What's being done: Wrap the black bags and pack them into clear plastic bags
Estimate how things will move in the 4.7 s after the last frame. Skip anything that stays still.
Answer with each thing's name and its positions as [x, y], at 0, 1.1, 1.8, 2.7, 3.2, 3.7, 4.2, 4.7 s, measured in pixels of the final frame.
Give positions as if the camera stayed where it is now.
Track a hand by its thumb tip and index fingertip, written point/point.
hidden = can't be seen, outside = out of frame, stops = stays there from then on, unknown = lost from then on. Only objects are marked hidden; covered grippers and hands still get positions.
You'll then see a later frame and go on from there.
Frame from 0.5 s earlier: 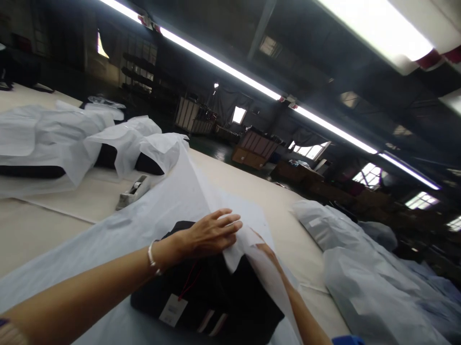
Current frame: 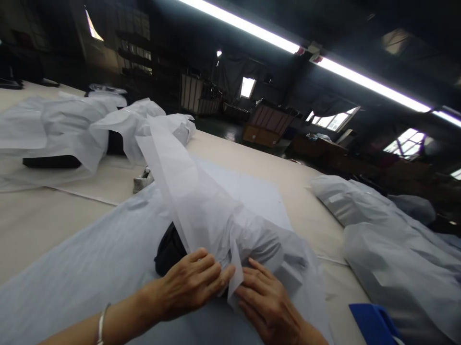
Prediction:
black bag with striped trim and tag: [220, 261] [220, 261] [220, 261] [220, 261] [219, 270] [210, 257] [216, 274] [220, 262]
white wrapping sheet: [227, 228] [234, 232] [232, 236] [225, 237] [221, 237] [223, 227] [210, 246] [234, 257]
left hand: [220, 278]/[231, 270] [222, 188]/[213, 187] [233, 189]/[234, 185] unknown
right hand: [246, 300]/[234, 289] [240, 242]/[238, 243] [239, 246]/[236, 239] [249, 211]/[250, 210] [257, 250]/[249, 232] [241, 279]/[234, 260] [286, 308]/[260, 278] [293, 330]/[265, 302]

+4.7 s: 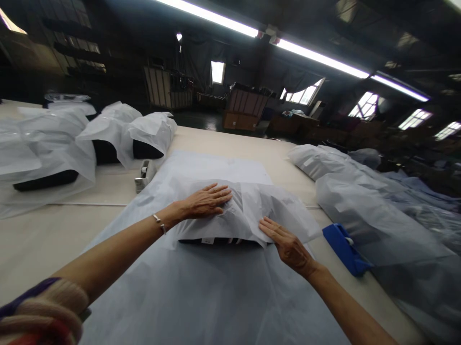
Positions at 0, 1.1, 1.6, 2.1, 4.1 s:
white wrapping sheet: [234, 209] [242, 204] [241, 207] [243, 206] [220, 213]
left hand: [221, 210]/[232, 197] [235, 227]/[248, 223] stops
right hand: [277, 236]/[259, 227] [273, 250]/[263, 239] outside unknown

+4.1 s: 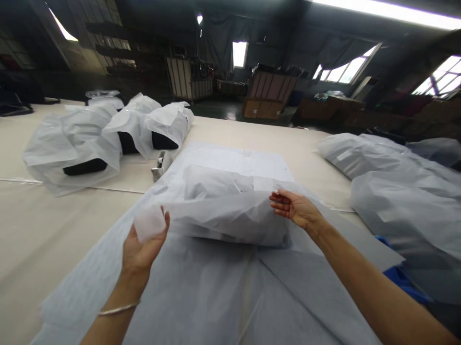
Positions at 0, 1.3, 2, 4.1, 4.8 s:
white wrapping sheet: [227, 211] [235, 204] [233, 202] [248, 218] [240, 205]
right hand: [277, 192]/[274, 195] [284, 206]/[274, 200] [291, 228]/[277, 220] unknown

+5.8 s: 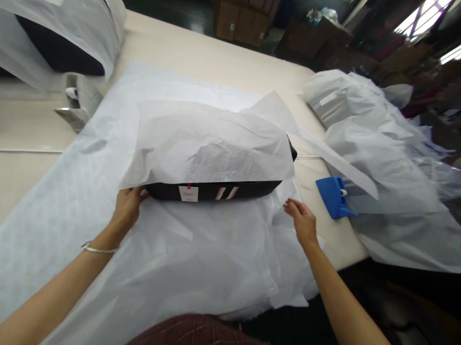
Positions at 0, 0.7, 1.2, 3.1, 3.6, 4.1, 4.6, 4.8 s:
white wrapping sheet: [212, 149] [220, 227] [249, 233] [237, 222] [244, 144] [236, 168] [234, 170] [242, 164]
left hand: [150, 187]/[148, 181] [250, 321]/[260, 281] [256, 295]/[250, 298] [248, 143]/[259, 130] [260, 175]/[259, 174] [249, 202]/[245, 203] [246, 202]/[243, 206] unknown
right hand: [288, 203]/[287, 200] [283, 283]/[276, 280] [276, 298]/[273, 288] unknown

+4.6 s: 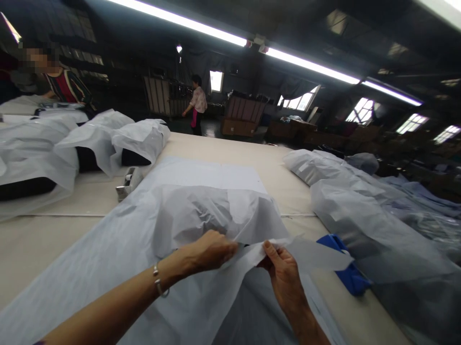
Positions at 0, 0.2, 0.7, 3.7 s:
white wrapping sheet: [220, 220] [225, 216] [232, 215] [218, 223]
left hand: [230, 250]/[229, 254] [233, 173]/[230, 188] [238, 223]/[248, 196] [240, 210]/[236, 201]
right hand: [267, 242]/[263, 249] [265, 247]/[260, 255] [271, 265]/[265, 275] unknown

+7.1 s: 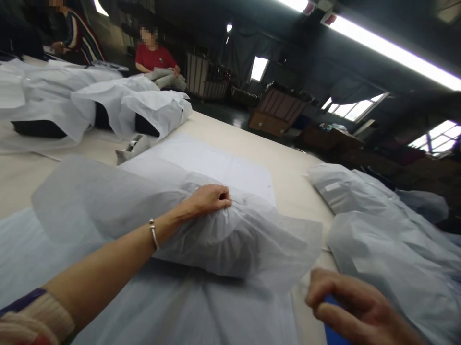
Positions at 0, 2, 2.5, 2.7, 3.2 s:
white wrapping sheet: [202, 228] hidden hidden [202, 225] [153, 222]
piece of clear tape: hidden outside [306, 327] [271, 300] [157, 213]
right hand: [315, 312]/[317, 316] outside outside outside [154, 223]/[161, 219]

